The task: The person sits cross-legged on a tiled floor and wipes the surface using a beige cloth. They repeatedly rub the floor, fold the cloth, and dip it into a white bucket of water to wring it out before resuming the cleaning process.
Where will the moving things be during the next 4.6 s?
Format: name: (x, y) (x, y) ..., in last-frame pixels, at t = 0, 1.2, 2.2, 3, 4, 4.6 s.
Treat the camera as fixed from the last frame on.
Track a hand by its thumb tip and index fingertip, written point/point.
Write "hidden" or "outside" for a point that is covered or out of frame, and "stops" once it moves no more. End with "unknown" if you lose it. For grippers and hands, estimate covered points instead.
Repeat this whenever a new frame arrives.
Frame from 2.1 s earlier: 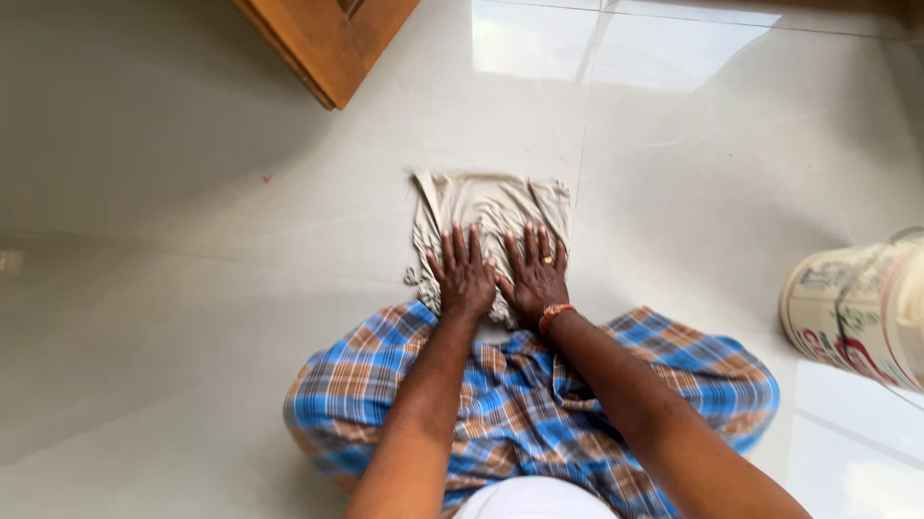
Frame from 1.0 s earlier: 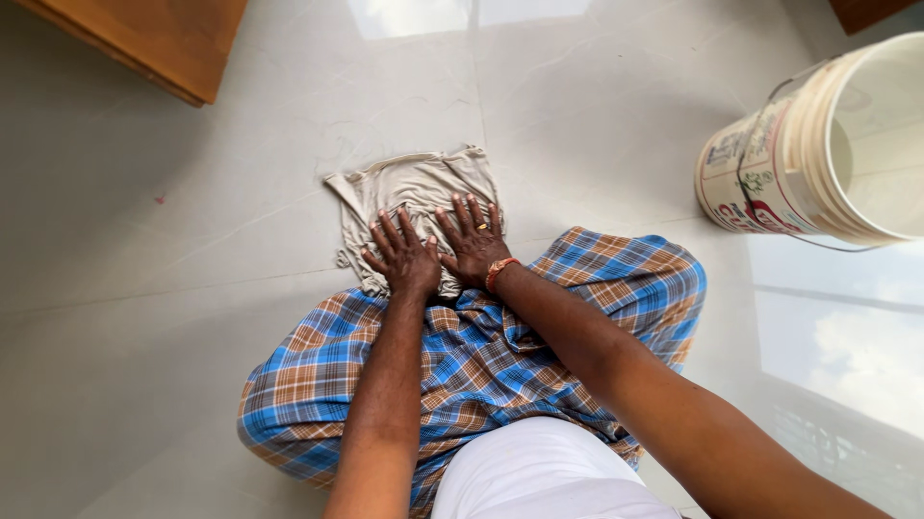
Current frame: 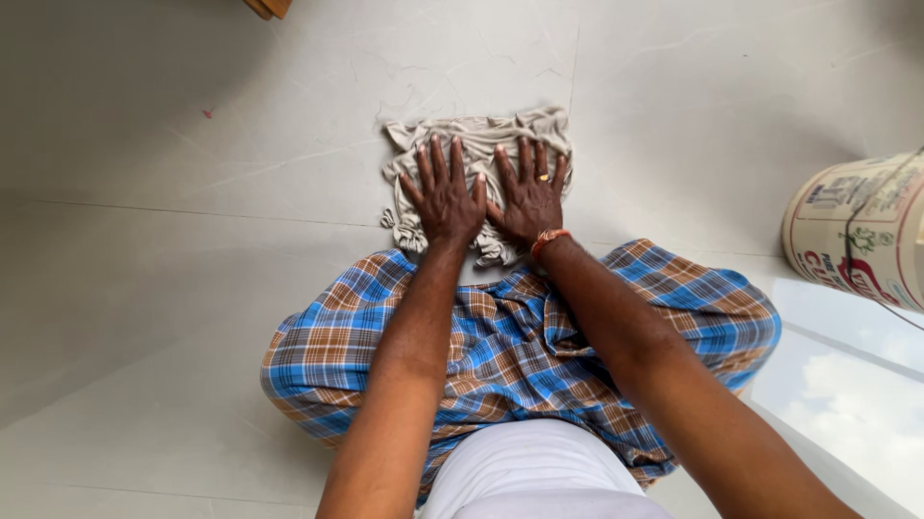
beige cloth: (478, 176) (483, 188) (488, 161) (492, 128) (493, 177) (493, 176)
left hand: (480, 176)/(451, 140) (499, 226)/(468, 190) (506, 171)/(472, 125) (511, 168)/(477, 121) (523, 253)/(481, 187) (523, 252)/(481, 185)
right hand: (483, 196)/(500, 147) (495, 247)/(512, 197) (489, 192)/(512, 122) (496, 188)/(524, 118) (506, 271)/(524, 181) (502, 267)/(523, 179)

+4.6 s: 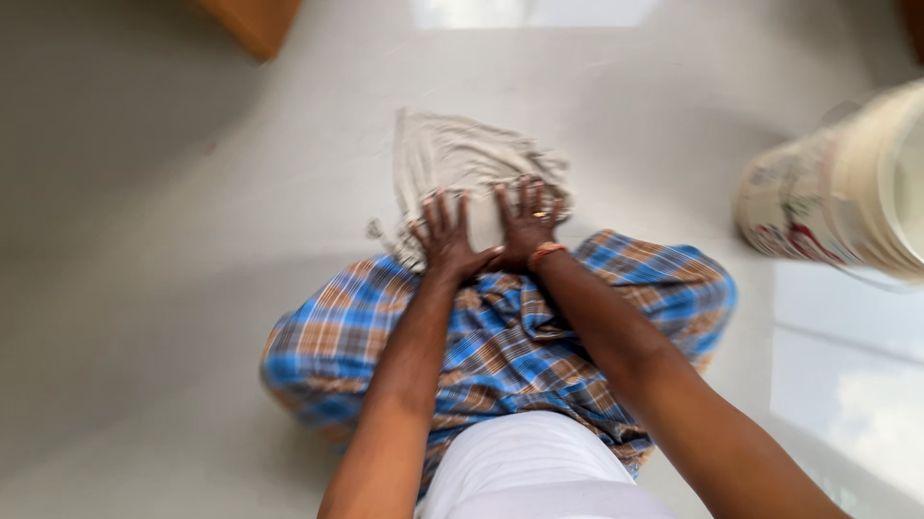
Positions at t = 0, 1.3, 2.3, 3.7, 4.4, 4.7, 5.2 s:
beige cloth: (471, 185) (473, 192) (467, 190) (340, 163) (320, 224) (320, 208) (309, 140)
left hand: (502, 254)/(461, 194) (222, 143)/(209, 143) (435, 181)/(429, 188) (321, 158)/(273, 136) (341, 279)/(288, 268) (327, 212)/(272, 196) (327, 76)/(277, 31)
right hand: (482, 269)/(499, 187) (458, 224)/(503, 171) (461, 243)/(468, 199) (353, 192)/(336, 158) (348, 286)/(321, 243) (331, 233)/(319, 193) (329, 123)/(336, 73)

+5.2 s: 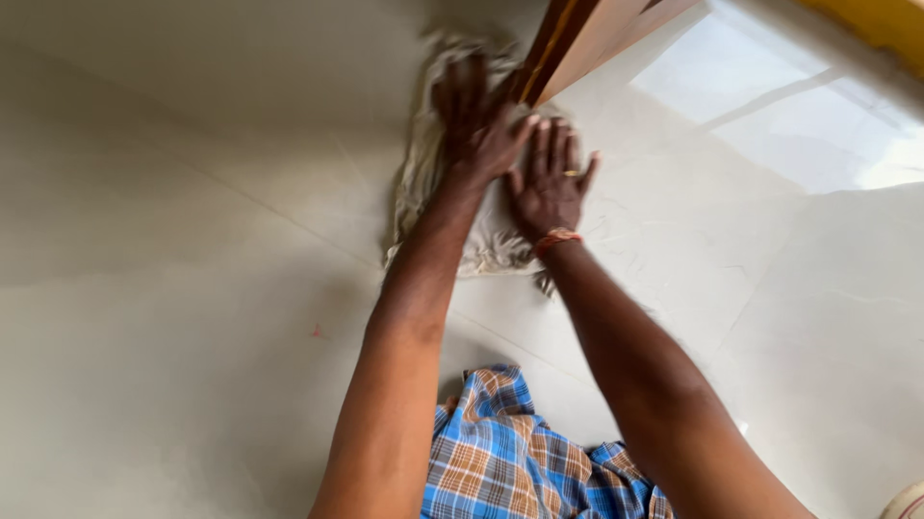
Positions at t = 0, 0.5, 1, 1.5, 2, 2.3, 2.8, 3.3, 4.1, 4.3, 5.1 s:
beige cloth: (479, 173) (553, 264) (581, 293) (564, 300) (597, 304) (601, 304) (767, 301) (636, 322) (640, 297) (654, 279) (890, 256)
left hand: (533, 124)/(514, 64) (626, 282)/(630, 231) (645, 324)/(655, 285) (626, 326)/(634, 285) (559, 293)/(553, 251) (573, 273)/(561, 265) (612, 259)/(599, 243) (587, 335)/(573, 295) (625, 329)/(608, 271) (638, 309)/(618, 257) (815, 326)/(834, 276)
right hand: (510, 168)/(542, 125) (600, 318)/(634, 283) (615, 352)/(650, 324) (607, 345)/(642, 315) (639, 349)/(684, 328) (661, 327)/(669, 324) (920, 378)/outside (684, 372)/(727, 351) (639, 308)/(689, 286) (651, 288)/(699, 261) (895, 260)/outside

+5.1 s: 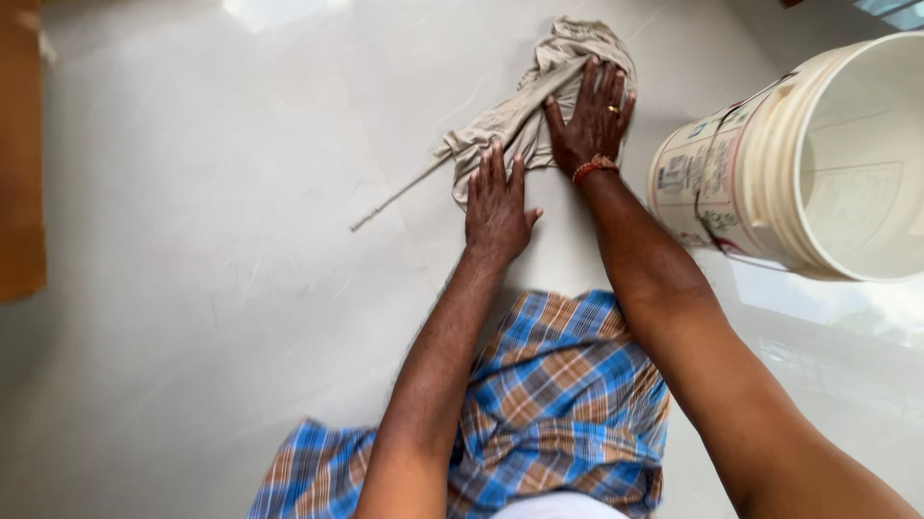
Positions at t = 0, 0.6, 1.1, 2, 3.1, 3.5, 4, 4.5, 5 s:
beige cloth: (541, 104) (564, 39) (510, 12) (451, 284) (419, 355) (324, 390) (354, 426) (373, 395) (348, 321)
left hand: (541, 214)/(517, 159) (544, 172)/(529, 84) (567, 155)/(529, 77) (434, 440)/(396, 395) (344, 410)/(340, 411) (129, 466)/(116, 478) (357, 515)/(330, 475) (379, 415)/(328, 385) (339, 326)/(291, 299)
right hand: (550, 102)/(598, 63) outside unknown

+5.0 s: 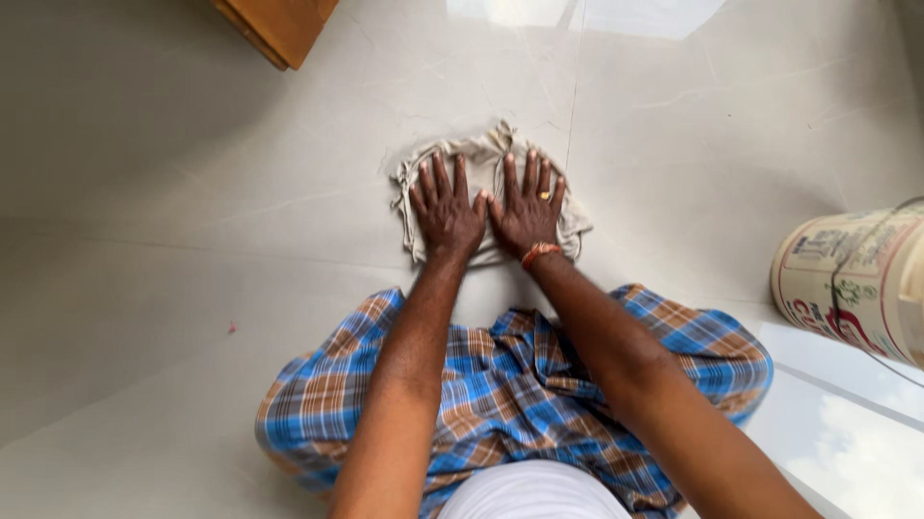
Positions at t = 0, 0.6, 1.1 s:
beige cloth: (488, 195) (492, 89) (495, 211)
left hand: (484, 192)/(455, 155) (488, 86)/(463, 46) (493, 229)/(471, 190)
right hand: (488, 193)/(512, 155) (494, 89)/(513, 49) (499, 233)/(514, 193)

